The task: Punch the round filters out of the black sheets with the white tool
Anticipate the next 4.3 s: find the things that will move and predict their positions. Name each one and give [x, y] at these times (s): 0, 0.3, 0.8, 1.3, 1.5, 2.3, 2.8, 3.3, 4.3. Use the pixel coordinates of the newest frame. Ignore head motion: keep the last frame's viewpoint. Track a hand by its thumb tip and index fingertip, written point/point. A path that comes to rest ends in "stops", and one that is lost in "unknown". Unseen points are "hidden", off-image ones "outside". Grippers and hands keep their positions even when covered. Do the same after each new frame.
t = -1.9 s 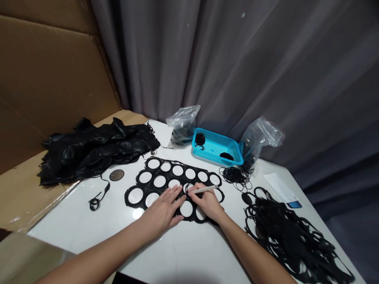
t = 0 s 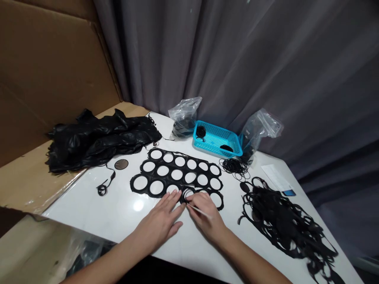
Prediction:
white stick tool: [199, 211] [216, 177] [192, 192] [186, 199] [178, 210] [188, 173] [187, 178] [206, 153] [164, 185]
left hand: [180, 220]/[187, 206] [178, 219]/[186, 206] [166, 216]/[170, 203] [165, 217]/[170, 203] [164, 215]/[170, 204] [169, 194]/[174, 183] [168, 197]/[174, 184] [167, 197]/[172, 184] [156, 195]/[159, 181]
right hand: [189, 207]/[186, 210] [213, 176]/[210, 178] [179, 194]/[178, 197] [173, 200]/[174, 205] [171, 209]/[168, 211] [177, 177]/[178, 179] [176, 180]/[176, 184] [201, 153]/[200, 156] [167, 179]/[162, 178]

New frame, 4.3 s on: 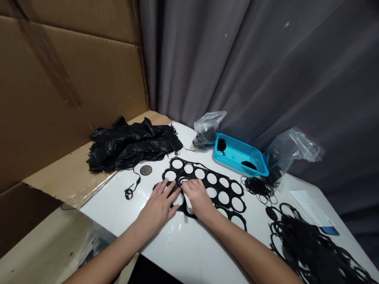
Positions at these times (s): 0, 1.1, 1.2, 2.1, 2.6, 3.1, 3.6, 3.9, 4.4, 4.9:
white stick tool: [186, 195] [181, 178] [179, 182] [179, 191] [176, 197] [208, 163] [194, 200] [193, 202] [218, 167] [220, 198]
left hand: [178, 204]/[181, 189] [169, 200]/[169, 184] [169, 199]/[169, 185] [162, 221]/[163, 206] [161, 220]/[162, 205] [160, 219]/[164, 207] [175, 227]/[179, 211] [174, 226]/[178, 210] [173, 224]/[178, 211] [187, 230]/[193, 217]
right hand: [189, 188]/[185, 188] [170, 182]/[171, 185] [170, 184]/[169, 188] [166, 199]/[170, 204] [164, 203]/[166, 208] [196, 164]/[197, 168] [180, 206]/[182, 210] [180, 206]/[181, 211] [212, 169]/[211, 173] [204, 199]/[206, 204]

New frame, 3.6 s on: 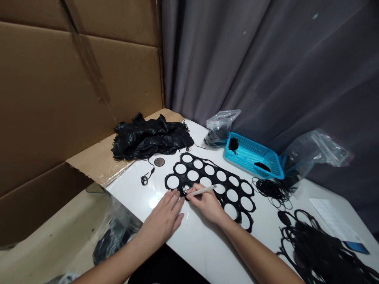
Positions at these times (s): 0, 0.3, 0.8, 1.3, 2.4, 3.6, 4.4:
white stick tool: [202, 191] [201, 193] [227, 163] [227, 192] hidden [287, 201] [237, 138]
black sheet with round holes: [210, 189] [210, 189] [209, 186] [211, 186] [226, 180] [224, 174] [210, 181]
bunch of black filter rings: hidden hidden hidden hidden hidden [256, 206] [231, 147]
left hand: [183, 213]/[187, 199] [182, 212]/[186, 199] [181, 210]/[186, 199] [194, 217]/[199, 206] [228, 202]/[236, 195] [256, 189]/[254, 193] [216, 205]/[229, 196]
right hand: [189, 195]/[190, 199] [188, 195]/[189, 199] [221, 165]/[220, 168] [211, 191]/[213, 196] unknown

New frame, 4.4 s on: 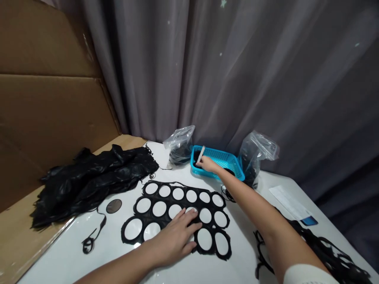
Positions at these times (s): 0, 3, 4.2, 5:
white stick tool: [201, 155] outside [240, 222] [255, 232]
black sheet with round holes: [179, 216] [195, 224] [190, 221] [191, 222]
left hand: [192, 244]/[204, 226] [188, 253]/[197, 229] [226, 238]/[231, 217] [229, 267]/[232, 242]
right hand: [196, 164]/[199, 164] [308, 224]/[298, 224] [232, 214]/[228, 214] [237, 233]/[239, 238]

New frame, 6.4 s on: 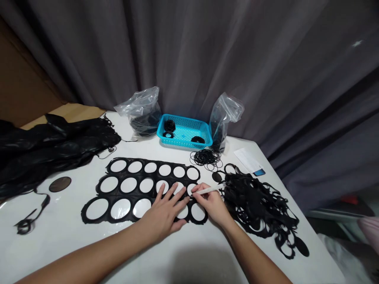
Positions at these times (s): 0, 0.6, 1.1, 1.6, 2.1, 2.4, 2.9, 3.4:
white stick tool: [207, 190] [207, 192] [208, 191] [254, 179] [234, 175] [222, 144] [213, 152] [195, 169]
left hand: [185, 219]/[191, 199] [185, 219]/[191, 199] [186, 219]/[190, 200] [184, 217]/[190, 199] [183, 216]/[190, 198] [182, 216]/[190, 198] [181, 220]/[190, 200] [169, 199]/[173, 179]
right hand: [194, 192]/[195, 195] [194, 193]/[197, 198] [201, 185]/[198, 190] [240, 173]/[237, 175] [222, 173]/[221, 177] [208, 149]/[209, 152] [202, 154]/[203, 158] [182, 172]/[183, 174]

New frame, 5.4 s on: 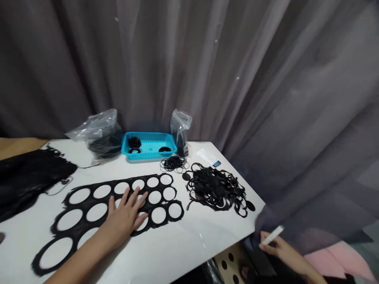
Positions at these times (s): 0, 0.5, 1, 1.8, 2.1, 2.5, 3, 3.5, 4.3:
white stick tool: [272, 236] [240, 244] [199, 254] [163, 178] [162, 187] [179, 162] [148, 183] [147, 184] [150, 167]
black sheet with round holes: [115, 211] [120, 215] [125, 214] [123, 216] stops
left hand: [143, 212]/[147, 194] [144, 216]/[148, 196] [146, 219]/[141, 198] [150, 215]/[152, 196] [150, 215]/[152, 196] [152, 214]/[153, 196] [135, 218]/[135, 200] [135, 220]/[137, 200] [126, 222]/[121, 202]

